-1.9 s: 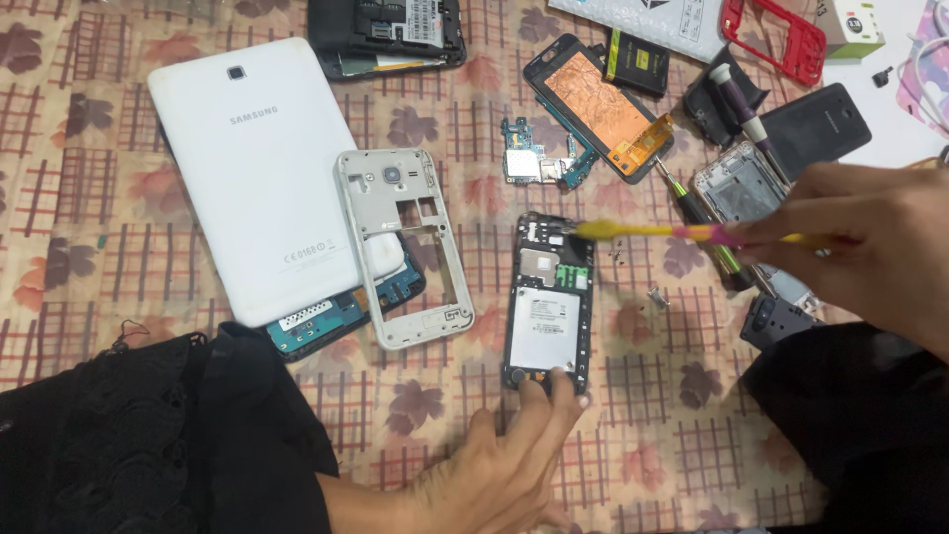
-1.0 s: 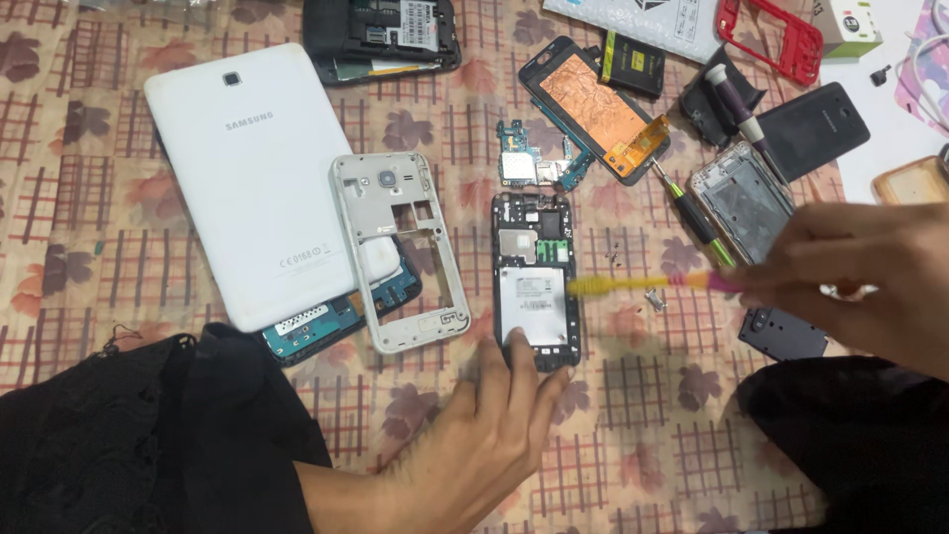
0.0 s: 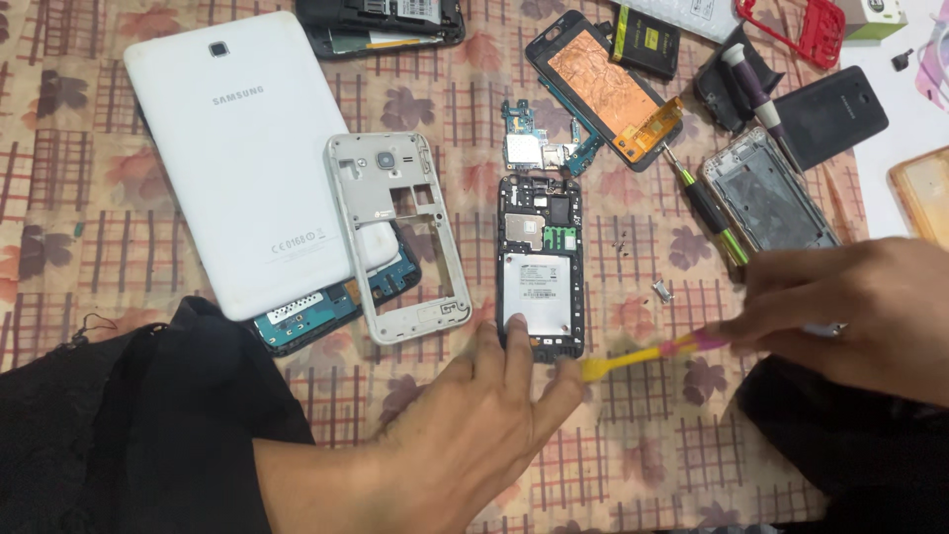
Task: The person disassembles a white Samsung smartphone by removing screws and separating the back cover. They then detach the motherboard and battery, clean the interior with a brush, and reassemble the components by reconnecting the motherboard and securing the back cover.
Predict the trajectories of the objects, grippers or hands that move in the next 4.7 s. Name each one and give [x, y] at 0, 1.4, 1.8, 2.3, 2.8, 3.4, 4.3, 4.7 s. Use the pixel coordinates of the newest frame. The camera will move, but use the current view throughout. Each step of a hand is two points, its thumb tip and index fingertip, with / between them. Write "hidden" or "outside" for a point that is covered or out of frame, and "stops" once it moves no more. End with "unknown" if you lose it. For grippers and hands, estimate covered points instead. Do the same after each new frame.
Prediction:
yellow and pink toothbrush: [709, 338] [753, 185] [751, 187] [762, 195] stops
blue motherboard with metal shields: [535, 141] [536, 131] [567, 100] [642, 211] [584, 245] [551, 241] [557, 238] [592, 236]
left hand: [499, 448]/[550, 359] [514, 170]/[521, 90] [512, 106]/[526, 79] [582, 191]/[609, 179] [566, 194]/[615, 190] [541, 217]/[548, 187] [515, 271]/[543, 204] [568, 207]/[540, 220]
right hand: [741, 352]/[701, 340] [715, 223]/[737, 188] [704, 229]/[735, 192] [642, 278]/[651, 217] [631, 287]/[654, 282] [611, 288]/[589, 265] [594, 305]/[591, 280] [643, 254]/[654, 238]

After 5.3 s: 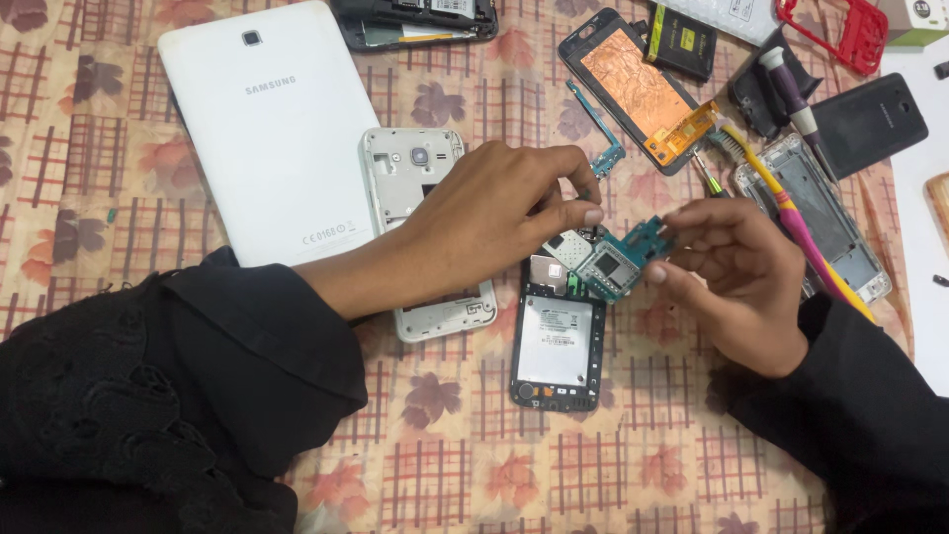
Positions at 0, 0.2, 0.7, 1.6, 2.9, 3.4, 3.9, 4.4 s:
black phone chassis with white label: [560, 319] [560, 319] [560, 319] [560, 319] [569, 312] [576, 302] [581, 300] [551, 281]
blue motherboard with metal shields: [605, 260] [625, 301] [614, 309] [585, 279] [567, 266] [573, 255] stops
left hand: [594, 212]/[577, 207] [615, 239]/[616, 236] [626, 300]/[633, 264] [577, 206]/[609, 180] [558, 245]/[567, 218] [553, 274]/[568, 208] [560, 286]/[555, 199] [555, 290]/[555, 197]
right hand: [660, 274]/[674, 224] [646, 314]/[649, 243] [621, 316]/[637, 301] [608, 317]/[637, 300] [607, 300]/[595, 276] [606, 287]/[607, 272] [603, 291]/[604, 238] [608, 302]/[601, 273]

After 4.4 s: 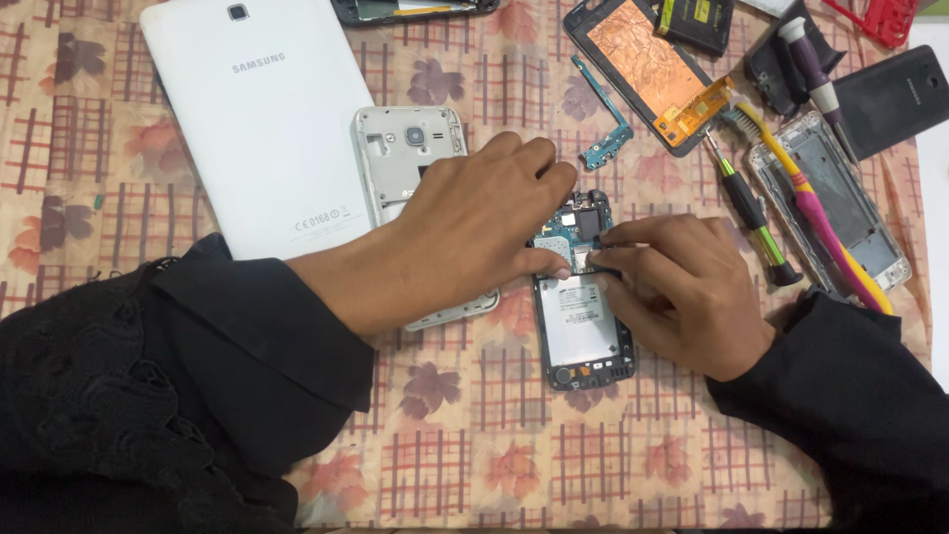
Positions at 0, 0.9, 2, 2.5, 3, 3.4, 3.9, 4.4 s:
blue motherboard with metal shields: [574, 240] [549, 225] stops
L-shaped blue circuit strip: [618, 126] [626, 150] [592, 292] [585, 365] [592, 344] [596, 337] [586, 348] [561, 353]
left hand: [555, 276]/[557, 179] [580, 172]/[582, 147] [539, 320]/[538, 300] [536, 393]/[544, 383] [559, 368]/[555, 354] [540, 360]/[547, 331] [533, 354]/[551, 326] [541, 354]/[546, 338]
right hand: [610, 289]/[604, 259] [653, 271]/[631, 276] [596, 346]/[589, 349] [615, 317]/[635, 298] [618, 282]/[622, 261] [609, 275]/[615, 247] [592, 338]/[594, 308] [579, 364]/[582, 353]

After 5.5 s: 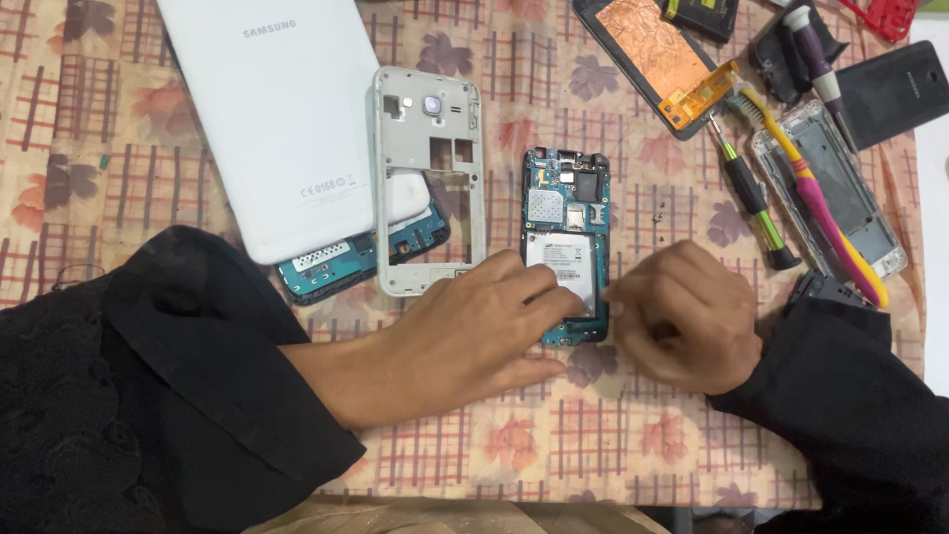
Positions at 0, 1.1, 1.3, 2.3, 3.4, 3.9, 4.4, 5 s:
white phone back frame with camera lens: [430, 181] [430, 181] [430, 181] [430, 181] [430, 181] [430, 181] [434, 187] [574, 252]
left hand: [554, 378]/[566, 305] [556, 338]/[561, 321] [556, 342]/[558, 324] [558, 332]/[551, 321] [559, 327]/[543, 326] [562, 334]/[559, 312] [418, 331]/[441, 282] [519, 346]/[532, 323]
right hand: [625, 301]/[615, 292] [649, 274]/[615, 248] [647, 274]/[618, 246] [641, 279]/[614, 258] [634, 281]/[615, 256] [635, 276]/[616, 253] [625, 267]/[611, 249] [641, 283]/[611, 267]

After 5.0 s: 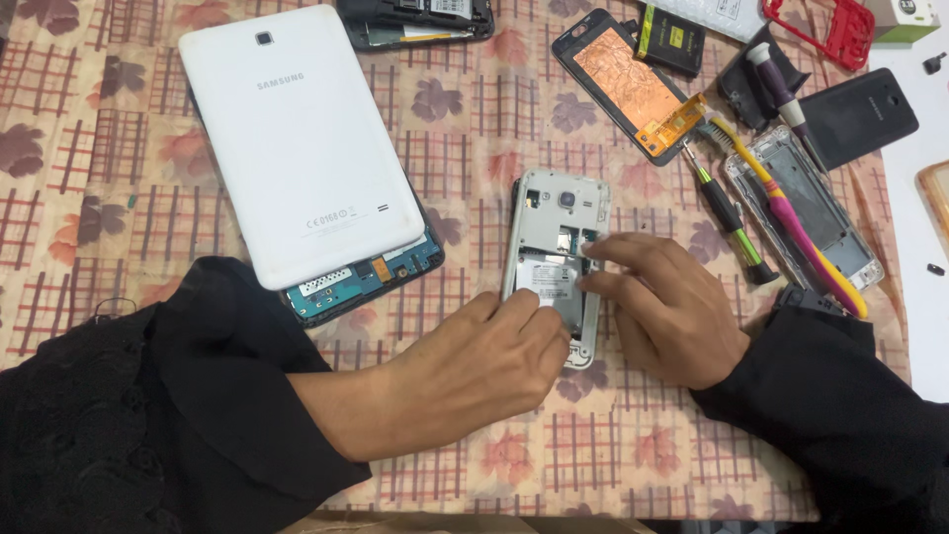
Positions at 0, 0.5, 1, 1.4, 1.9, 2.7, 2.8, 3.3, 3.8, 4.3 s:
black phone chassis with white label: [552, 276] [552, 276] [555, 277] [555, 278] [555, 278] [555, 278] [555, 278] [549, 280] [570, 293] [579, 339]
white phone back frame with camera lens: [556, 267] [552, 265] [558, 270] [559, 271] [553, 269] [558, 273] [557, 270] [550, 273] [572, 283] [582, 327]
left hand: [510, 359]/[521, 336] [524, 366]/[535, 340] [512, 372]/[567, 333] [542, 354]/[558, 232] [520, 359]/[548, 231] [520, 324]/[549, 237] [514, 320]/[544, 239] [519, 330]/[541, 219] [550, 252]/[554, 189] [568, 278]/[564, 258]
right hand: [624, 294]/[593, 280] [618, 286]/[594, 258] [628, 282]/[595, 242] [628, 282]/[592, 243] [576, 348]/[564, 321] [563, 387]/[559, 350] [565, 390]/[560, 349] [566, 388]/[556, 360] [603, 340]/[640, 267] [619, 316]/[592, 285]

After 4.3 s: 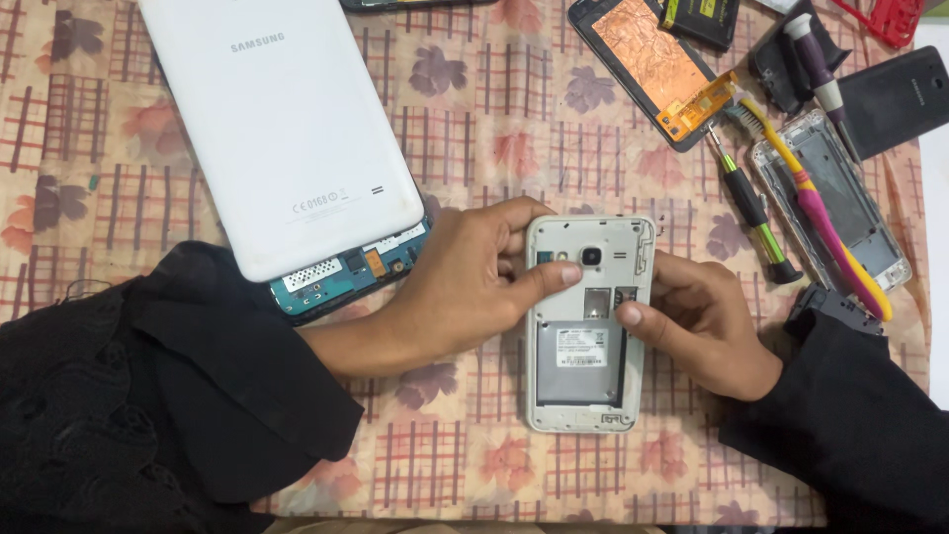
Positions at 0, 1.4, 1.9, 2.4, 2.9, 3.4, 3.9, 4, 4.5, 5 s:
black phone chassis with white label: [584, 334] [649, 251] [662, 237] [666, 240] [642, 222] [605, 291] [583, 289] stops
white phone back frame with camera lens: [589, 322] [680, 229] [699, 202] [709, 200] [663, 193] [609, 280] [584, 283] stops
left hand: [576, 273]/[571, 249] [569, 295]/[564, 291] [580, 330]/[572, 282] [576, 322]/[577, 284] [580, 331]/[600, 187] [563, 424]/[584, 299] [565, 407]/[562, 301] [567, 407]/[559, 303] [567, 401]/[551, 307] [570, 400]/[546, 309]
right hand: [627, 310]/[599, 276] [667, 290]/[661, 258] [624, 313]/[620, 278] [627, 316]/[623, 279] [644, 288]/[662, 227] [636, 289]/[662, 190] [750, 233]/[744, 220] [773, 221]/[766, 206] [727, 197]/[731, 148] [693, 224]/[731, 172]

